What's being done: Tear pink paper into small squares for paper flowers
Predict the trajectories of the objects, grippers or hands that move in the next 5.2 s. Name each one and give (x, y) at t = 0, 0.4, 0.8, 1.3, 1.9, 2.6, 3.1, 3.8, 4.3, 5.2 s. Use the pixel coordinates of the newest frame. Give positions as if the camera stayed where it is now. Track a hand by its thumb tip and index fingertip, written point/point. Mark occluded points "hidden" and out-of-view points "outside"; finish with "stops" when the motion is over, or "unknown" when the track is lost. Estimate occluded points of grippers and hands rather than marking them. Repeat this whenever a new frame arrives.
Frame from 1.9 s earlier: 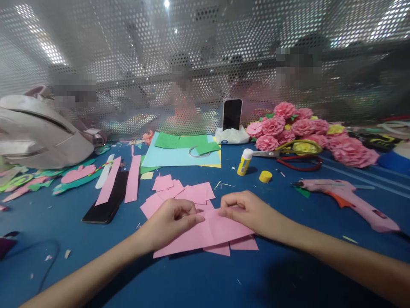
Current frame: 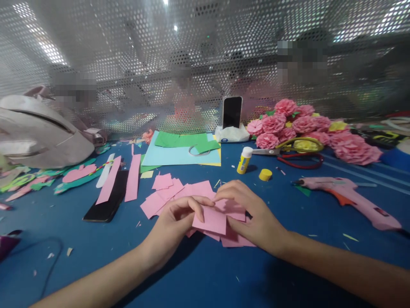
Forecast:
pink paper strip: (209, 221) (210, 220) (213, 229) (212, 215) (212, 216) (211, 216) (211, 217) (212, 217) stops
left hand: (204, 210)/(201, 222) (205, 210)/(204, 203) (210, 224)/(212, 189) (210, 214)/(200, 218) (206, 211)/(201, 221) (206, 216)/(208, 204) (205, 214)/(208, 200) (205, 214)/(209, 201) (207, 216)/(209, 202) (208, 219)/(210, 202)
right hand: (221, 213)/(214, 206) (229, 214)/(215, 223) (214, 224)/(214, 219) (214, 213)/(230, 221) (215, 208)/(229, 218) (213, 212)/(228, 219) stops

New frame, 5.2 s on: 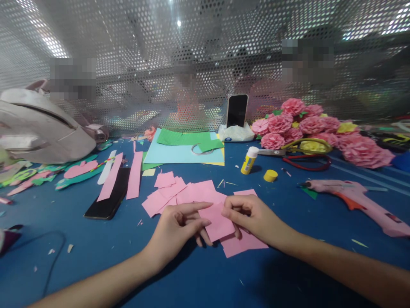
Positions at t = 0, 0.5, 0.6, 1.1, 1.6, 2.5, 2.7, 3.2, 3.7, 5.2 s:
left hand: (212, 220)/(214, 203) (209, 215)/(212, 200) (210, 216)/(213, 201) (217, 227)/(218, 239) (219, 227)/(218, 244) (218, 226)/(211, 254) (218, 228)/(211, 255) (220, 228)/(212, 257) (220, 227)/(213, 254) (216, 219)/(212, 245)
right hand: (217, 212)/(234, 224) (218, 223)/(240, 227) (218, 223)/(238, 228) (218, 215)/(239, 225) (217, 220)/(235, 229) (219, 219)/(238, 240) (219, 215)/(238, 234) (220, 209)/(240, 225) (221, 204)/(236, 213) (221, 223)/(239, 237)

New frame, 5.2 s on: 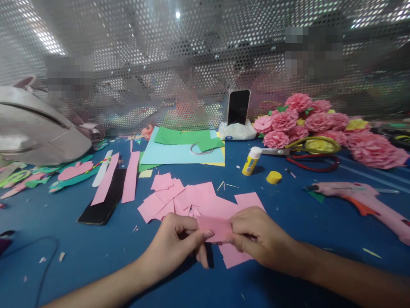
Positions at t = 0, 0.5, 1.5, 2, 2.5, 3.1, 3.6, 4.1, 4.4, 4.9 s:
pink paper strip: (215, 229) (219, 237) (225, 242) (214, 231) (221, 249) (227, 258) (223, 255) (220, 257) (214, 249) (201, 246)
left hand: (215, 229)/(211, 258) (218, 235)/(213, 266) (220, 241)/(215, 272) (206, 218)/(220, 251) (214, 243)/(223, 249) (221, 258)/(227, 250) (219, 256)/(220, 229) (220, 262)/(224, 232) (215, 253)/(221, 225) (220, 255)/(206, 235)
right hand: (220, 234)/(240, 248) (221, 231)/(242, 251) (227, 217)/(250, 243) (225, 217)/(234, 235) (222, 225)/(226, 236) (221, 227)/(225, 233) (222, 228)/(222, 230) (220, 230)/(223, 232) (220, 227)/(224, 230) (223, 286)/(201, 260)

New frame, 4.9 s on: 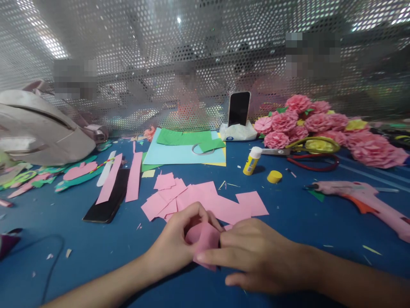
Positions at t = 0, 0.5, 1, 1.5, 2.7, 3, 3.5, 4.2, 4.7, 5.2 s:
pink paper strip: (204, 241) (202, 235) (212, 226) (212, 218) (224, 202) (221, 213) (211, 215) (216, 219) (216, 220) (217, 225)
left hand: (222, 250)/(209, 230) (213, 246)/(221, 228) (213, 221)/(210, 230) (219, 229)/(220, 222) (215, 227)/(209, 217) (218, 228)/(211, 220) (209, 218)/(210, 231) (213, 225)/(212, 231) (213, 226)/(212, 232) (213, 226)/(205, 240)
right hand: (226, 279)/(204, 254) (224, 271)/(208, 253) (238, 282)/(212, 274) (222, 230)/(210, 199) (228, 200)/(216, 201) (227, 209)/(217, 219) (219, 220)/(220, 228) (220, 214)/(229, 225) (219, 214)/(226, 226) (220, 215)/(231, 226)

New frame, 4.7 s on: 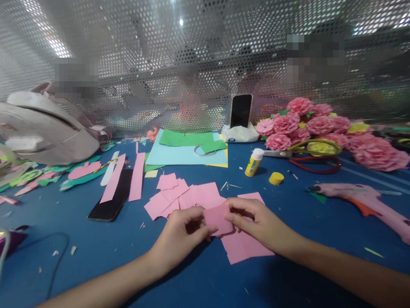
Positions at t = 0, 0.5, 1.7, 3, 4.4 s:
pink paper strip: (218, 220) (220, 224) (219, 224) (224, 231) (214, 225)
left hand: (216, 226)/(214, 231) (216, 225)/(207, 239) (215, 227)/(205, 241) (216, 234)/(210, 247) (221, 233)/(217, 217)
right hand: (222, 214)/(228, 226) (223, 215)/(234, 226) (221, 215)/(239, 230) (227, 214)/(245, 235) (225, 227)/(231, 229)

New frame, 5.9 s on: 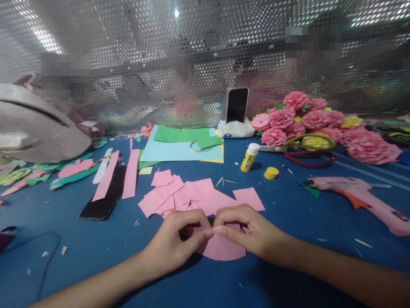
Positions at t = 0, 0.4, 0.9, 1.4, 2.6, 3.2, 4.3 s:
pink paper strip: (218, 245) (218, 244) (219, 244) (213, 234) (213, 227) (211, 219) (210, 215)
left hand: (214, 229)/(209, 241) (214, 230)/(208, 244) (212, 228)/(209, 241) (211, 220)/(207, 229) (208, 217)/(201, 224) (207, 215)/(199, 224) (208, 216)/(202, 220)
right hand: (216, 228)/(223, 242) (214, 229)/(220, 242) (215, 227)/(222, 241) (212, 221)/(216, 228) (213, 213)/(227, 220) (213, 214)/(228, 218) (214, 214)/(224, 218)

